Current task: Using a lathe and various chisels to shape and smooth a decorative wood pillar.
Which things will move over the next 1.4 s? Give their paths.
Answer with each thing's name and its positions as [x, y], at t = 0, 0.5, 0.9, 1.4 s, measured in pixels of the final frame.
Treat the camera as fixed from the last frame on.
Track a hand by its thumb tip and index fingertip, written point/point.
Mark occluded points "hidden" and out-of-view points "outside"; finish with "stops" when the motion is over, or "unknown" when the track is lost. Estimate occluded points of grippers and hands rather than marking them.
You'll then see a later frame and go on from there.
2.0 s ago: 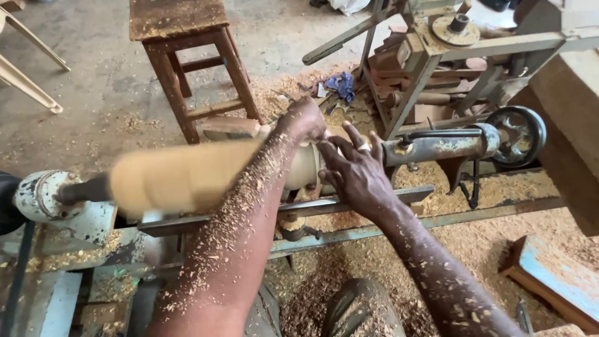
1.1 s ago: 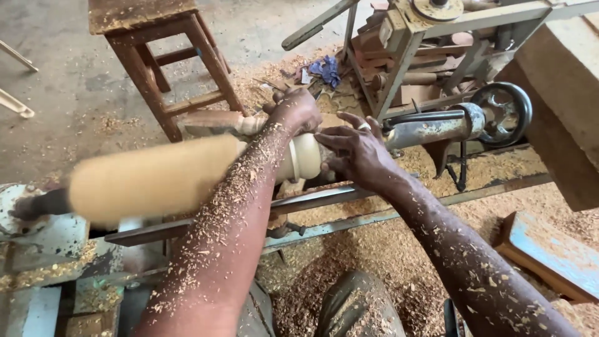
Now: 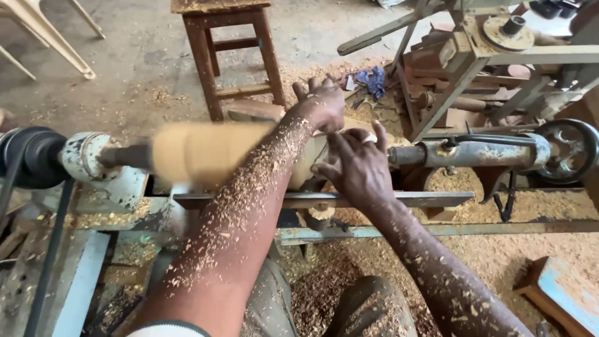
left hand: [327, 130]/[331, 104] [323, 125]/[322, 121] [328, 129]/[334, 102] [324, 126]/[333, 116]
right hand: [312, 167]/[328, 131] [334, 169]/[323, 146] [317, 164]/[330, 129] [312, 177]/[313, 134]

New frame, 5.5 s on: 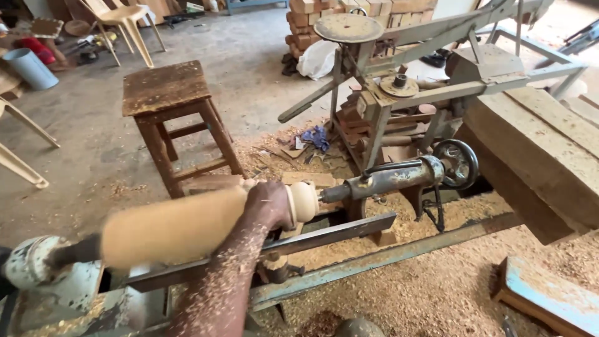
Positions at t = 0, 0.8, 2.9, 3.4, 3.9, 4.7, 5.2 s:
turned wooden pillar: [211, 220] [219, 228] [220, 224] [221, 232] [223, 242] [211, 217] [245, 216]
metal tailstock locking lever: [391, 167] [377, 165] [360, 174] stops
left hand: [288, 228]/[275, 203] [275, 223]/[268, 203] [287, 215]/[281, 199] [284, 215]/[281, 193] [282, 226]/[283, 203] [285, 201]/[275, 177] [265, 240]/[252, 180]
right hand: [421, 326]/[431, 313] [366, 143]/[366, 145] unknown

